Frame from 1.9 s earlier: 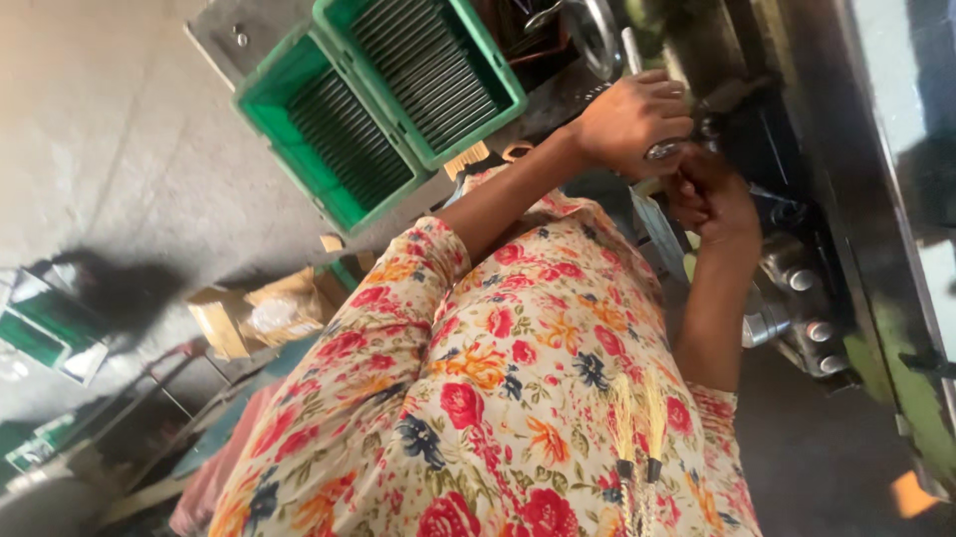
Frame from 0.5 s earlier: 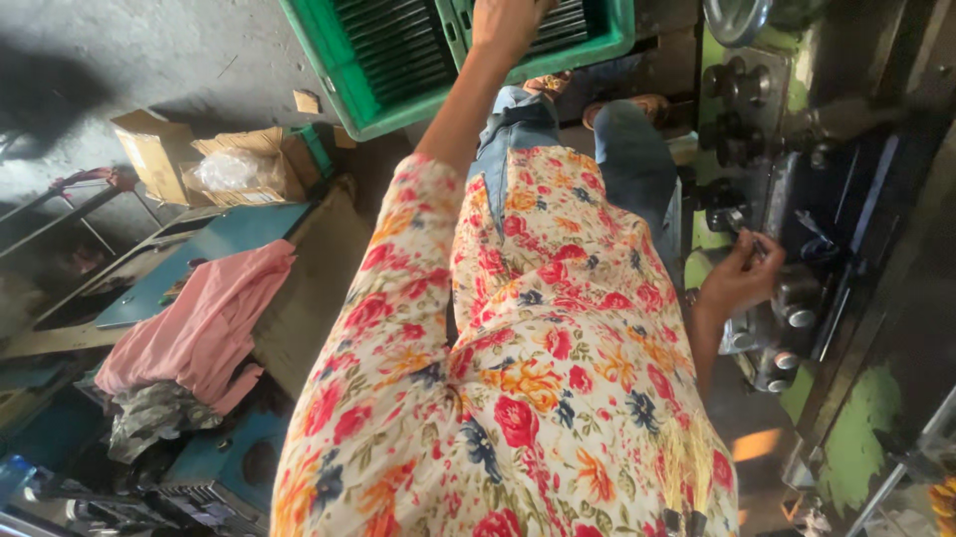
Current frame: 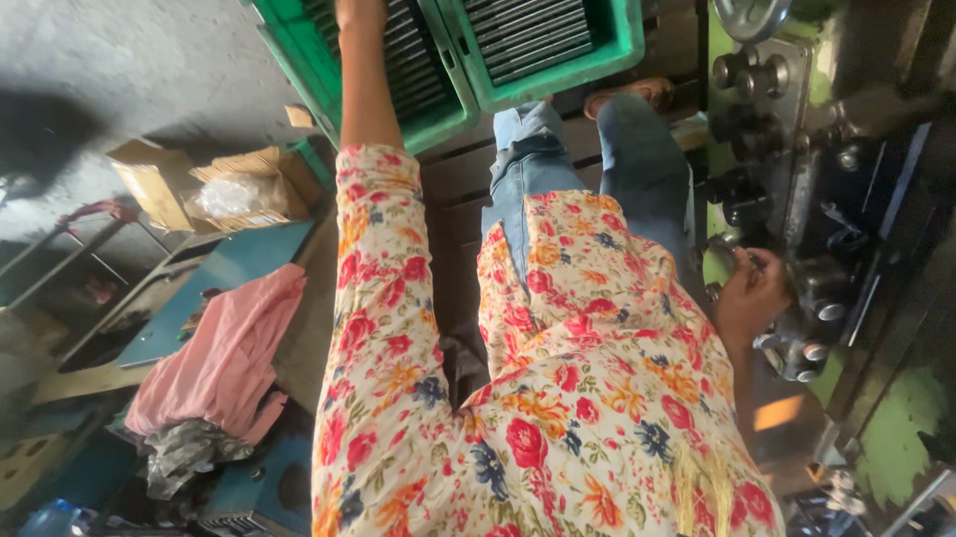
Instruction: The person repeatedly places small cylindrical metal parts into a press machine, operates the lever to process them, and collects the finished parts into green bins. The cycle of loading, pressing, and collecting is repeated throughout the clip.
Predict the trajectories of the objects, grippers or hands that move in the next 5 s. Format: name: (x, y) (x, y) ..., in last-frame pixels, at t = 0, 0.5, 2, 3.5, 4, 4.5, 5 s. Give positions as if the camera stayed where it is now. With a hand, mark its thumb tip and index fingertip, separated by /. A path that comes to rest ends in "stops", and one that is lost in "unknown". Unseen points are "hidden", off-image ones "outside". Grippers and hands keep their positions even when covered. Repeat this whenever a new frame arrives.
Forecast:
slim steel rod: hidden hidden hidden (730, 211) (840, 194) (744, 199) (734, 212)
small metal clamp with screw: (735, 254) (708, 242) hidden (826, 203) (925, 199) (822, 188) (820, 206)
right hand: (742, 252)/(747, 252) (711, 239)/(721, 239) (725, 235)/(708, 215) (794, 239)/(823, 238) outside/(947, 275) (812, 251)/(822, 241) (794, 247)/(829, 243)

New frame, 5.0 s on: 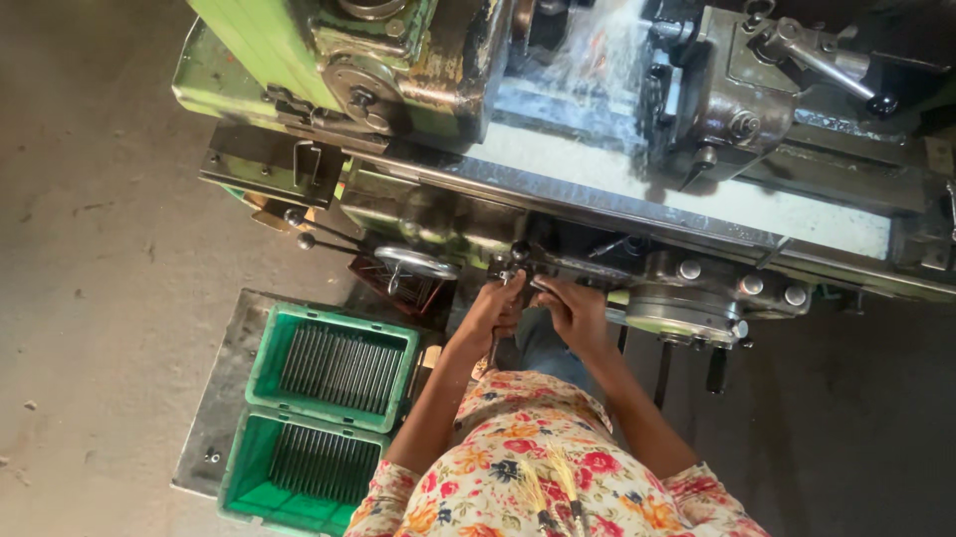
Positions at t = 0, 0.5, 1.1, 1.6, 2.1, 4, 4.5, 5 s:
steel lever with black knob: (829, 72) (829, 72) (829, 72) (829, 72) (829, 72) (802, 95) (808, 87) (812, 89)
slim steel rod: (497, 321) (507, 304) (568, 232) (602, 220) (628, 171) (610, 81) (593, 71) (592, 51)
slim steel rod: hidden hidden hidden hidden outside (612, 68) (598, 55) (590, 38)
small metal clamp with screw: (512, 276) (544, 259) (594, 196) (631, 185) (648, 132) (567, 69) (554, 62) (547, 60)
small metal clamp with screw: hidden hidden hidden hidden outside hidden (580, 32) hidden
left hand: (518, 272)/(506, 301) (558, 268)/(540, 285) (618, 198)/(582, 224) (657, 189)/(623, 218) (669, 133)/(647, 170) (588, 35)/(585, 35) (574, 25)/(567, 25) (561, 16)/(565, 19)
right hand: (539, 294)/(540, 276) (572, 286)/(573, 263) (636, 213)/(631, 196) (667, 208)/(669, 191) (691, 148)/(696, 150) (837, 138)/(849, 133) (839, 118)/(855, 115) (854, 128)/(857, 121)

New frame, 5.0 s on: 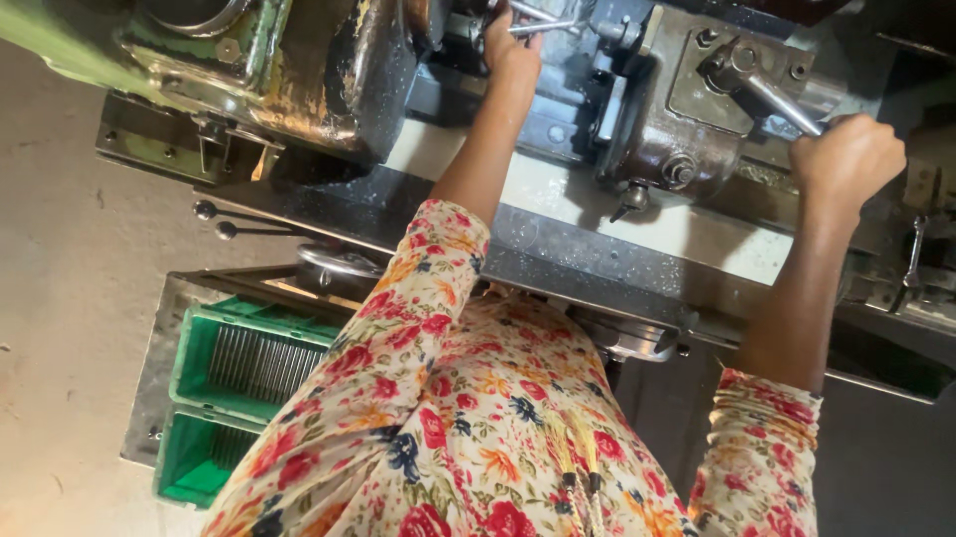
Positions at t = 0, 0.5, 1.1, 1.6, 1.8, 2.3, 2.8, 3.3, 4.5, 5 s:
steel lever with black knob: (783, 104) (766, 122) (795, 119) stops
slim steel rod: (535, 27) (555, 19) (549, 15) hidden hidden hidden hidden hidden hidden hidden
slim steel rod: (532, 12) (548, 29) (516, 63) (358, 78) (244, 250) (377, 281) (352, 345) (355, 348) hidden hidden
small metal clamp with screw: (481, 36) (506, 6) (498, 5) hidden hidden hidden hidden hidden hidden hidden
small metal clamp with screw: hidden hidden (480, 36) (352, 56) (240, 245) (372, 285) (350, 347) (334, 329) (457, 341) (490, 347)
left hand: outside outside outside (386, 71)/(362, 59) (283, 219)/(280, 222) (418, 257)/(407, 274) (387, 305)/(376, 317) (349, 272)/(379, 287) unknown
right hand: (826, 148)/(831, 139) (776, 177)/(799, 179) (887, 283)/(892, 273) (629, 251)/(625, 256) (590, 263)/(593, 267) (451, 259)/(444, 271) (421, 290)/(431, 318) (369, 300)/(385, 287) (512, 313)/(523, 310) (547, 319)/(557, 316)

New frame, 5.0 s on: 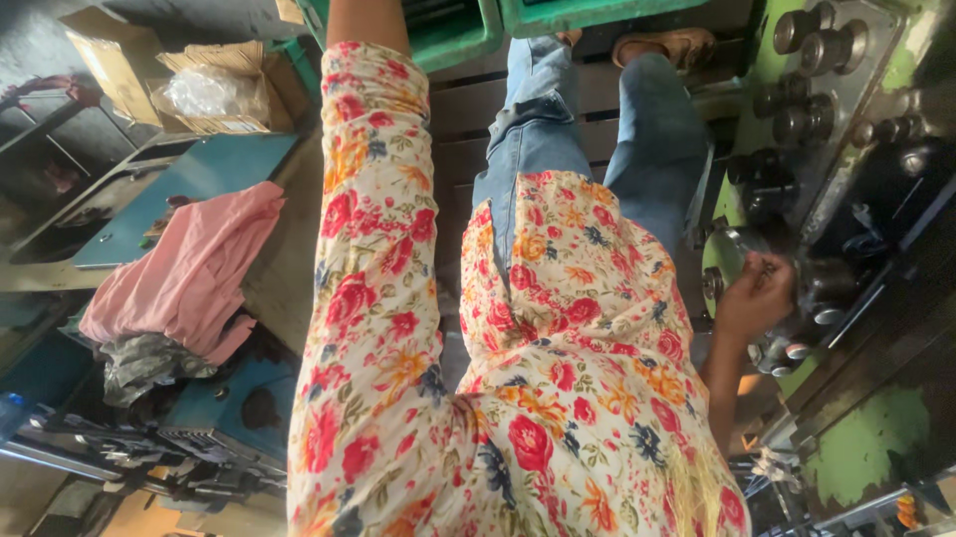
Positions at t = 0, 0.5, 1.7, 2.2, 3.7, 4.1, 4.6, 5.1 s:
slim steel rod: hidden (518, 52) (797, 160) (877, 147) (823, 220) (885, 198) (934, 258) outside
small metal clamp with screw: (735, 239) (732, 180) (805, 254) hidden (947, 228) outside outside outside
right hand: (756, 252)/(760, 258) (759, 192)/(761, 196) (818, 240)/(794, 239) (863, 243)/(840, 238) outside outside (938, 297)/(942, 308) outside

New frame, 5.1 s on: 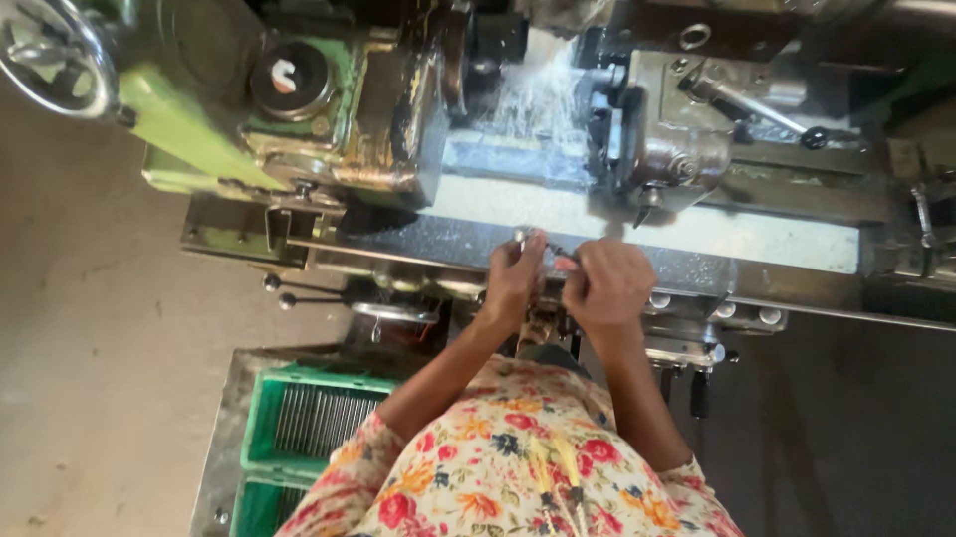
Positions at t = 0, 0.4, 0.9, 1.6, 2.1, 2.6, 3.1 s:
steel lever with black knob: (769, 113) (769, 113) (769, 113) (751, 119) (734, 137) (724, 144) (742, 120)
slim steel rod: hidden hidden hidden (532, 78) (523, 99) (531, 145) (534, 106)
slim steel rod: (521, 273) (543, 291) (507, 242) (544, 141) (541, 124) (522, 125) (528, 118)
small metal clamp with screw: hidden hidden hidden (484, 73) (484, 73) (496, 78) (507, 82)
small metal clamp with screw: (527, 239) (565, 233) (505, 190) hidden hidden hidden (483, 126)
left hand: (541, 235)/(543, 261) (574, 235)/(559, 258) (518, 189)/(521, 202) (536, 85)/(539, 89) (528, 87)/(524, 71) (525, 80)/(521, 74) (507, 73)/(505, 73)
right hand: (568, 249)/(584, 259) (652, 247)/(653, 252) (755, 145)/(761, 163) (772, 143)/(794, 138) (756, 169)/(780, 163) (758, 190)/(774, 187) (791, 148)/(800, 142)

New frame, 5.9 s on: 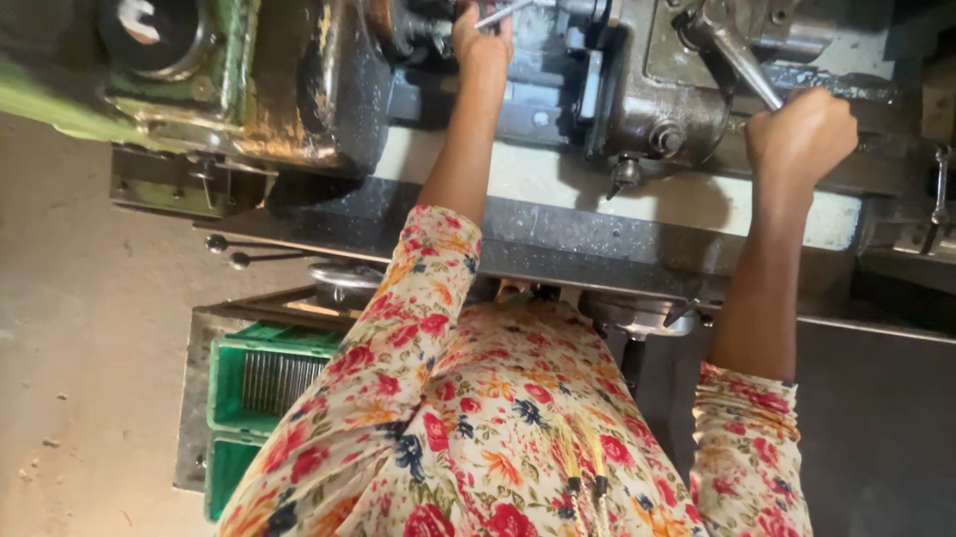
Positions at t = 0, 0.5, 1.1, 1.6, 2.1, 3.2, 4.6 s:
steel lever with black knob: (750, 72) (741, 67) (743, 74) (760, 68) (777, 65) hidden hidden
slim steel rod: (496, 16) (497, 14) (497, 19) (496, 21) (367, 105) (430, 258) (439, 323)
small metal clamp with screw: (445, 33) (443, 36) (444, 46) (444, 43) (358, 40) (440, 251) (430, 271)
left hand: outside outside outside outside (384, 66)/(368, 52) (448, 232)/(440, 246) (407, 255)/(419, 289)
right hand: (783, 120)/(791, 111) (764, 124)/(780, 121) (776, 130)/(786, 122) (800, 99)/(826, 90) (709, 292)/(707, 303) (481, 226)/(476, 249) (419, 274)/(428, 261)

